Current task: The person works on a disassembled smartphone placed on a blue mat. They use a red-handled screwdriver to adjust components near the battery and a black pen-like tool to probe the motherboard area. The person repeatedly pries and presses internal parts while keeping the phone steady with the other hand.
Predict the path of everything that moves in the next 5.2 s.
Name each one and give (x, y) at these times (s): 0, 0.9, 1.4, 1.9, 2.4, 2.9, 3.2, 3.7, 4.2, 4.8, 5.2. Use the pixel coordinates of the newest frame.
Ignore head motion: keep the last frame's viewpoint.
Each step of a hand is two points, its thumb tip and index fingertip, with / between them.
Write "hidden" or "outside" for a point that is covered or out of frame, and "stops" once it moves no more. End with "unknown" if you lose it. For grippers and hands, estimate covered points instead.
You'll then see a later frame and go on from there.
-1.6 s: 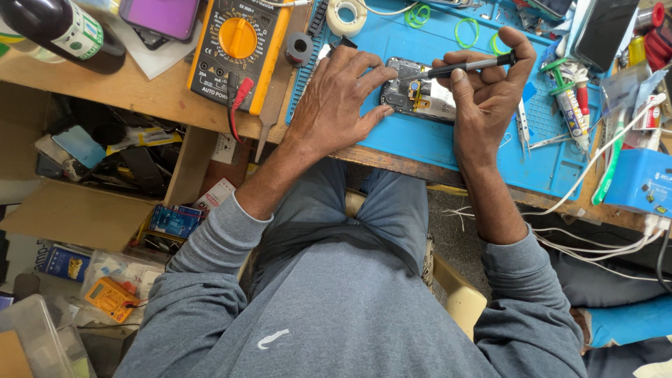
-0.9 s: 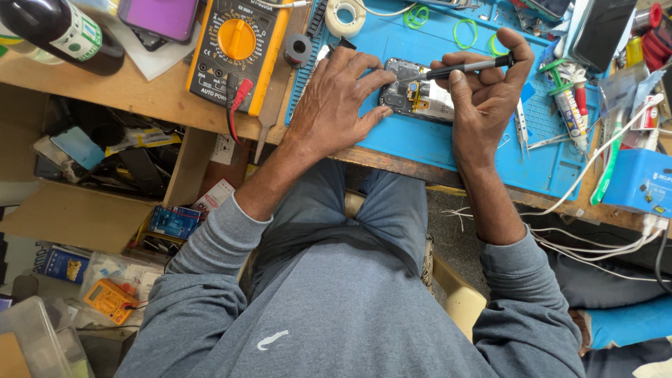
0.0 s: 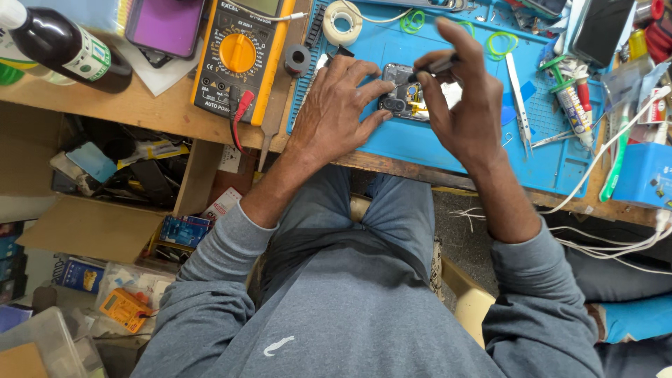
black and grey precision screwdriver: (436, 66) (427, 61) (416, 56) (415, 49) (423, 47) (468, 7) outside outside outside outside (471, 89)
left hand: (389, 118)/(388, 86) (388, 121)/(385, 53) (385, 120)/(385, 55) (383, 140)/(387, 111) (388, 148)/(388, 112) (386, 149)/(385, 115) (385, 149)/(384, 113) (385, 145)/(383, 108) (385, 145)/(383, 108) (383, 143)/(381, 106) (379, 138)/(378, 107)
right hand: (423, 73)/(450, 32) (400, 60)/(423, 18) (403, 70)/(410, 27) (407, 62)/(418, 46) (401, 62)/(419, 21) (440, 11)/outside outside outside outside outside (460, 82)/(530, 50)

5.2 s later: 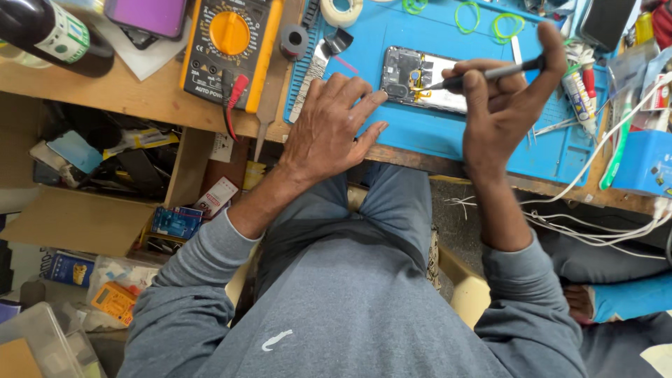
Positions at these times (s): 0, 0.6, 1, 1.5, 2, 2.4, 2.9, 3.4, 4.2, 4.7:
black and grey precision screwdriver: (480, 76) (459, 85) (460, 82) (452, 86) (430, 69) (425, 68) (435, 68) (422, 74) (424, 73) (470, 51)
left hand: (383, 127)/(381, 95) (385, 128)/(383, 92) (384, 127)/(385, 91) (386, 128)/(389, 97) (386, 126)/(388, 96) (384, 125)/(388, 96) (384, 124)/(388, 97) (385, 127)/(389, 98) (385, 128)/(388, 99) (385, 134)/(392, 105)
right hand: (468, 68)/(543, 34) (446, 82)/(506, 49) (444, 81)/(503, 48) (440, 83)/(498, 52) (406, 85)/(431, 37) (402, 78)/(421, 35) (405, 77)/(436, 38) (402, 85)/(421, 41) (403, 84)/(418, 39) (451, 47)/outside

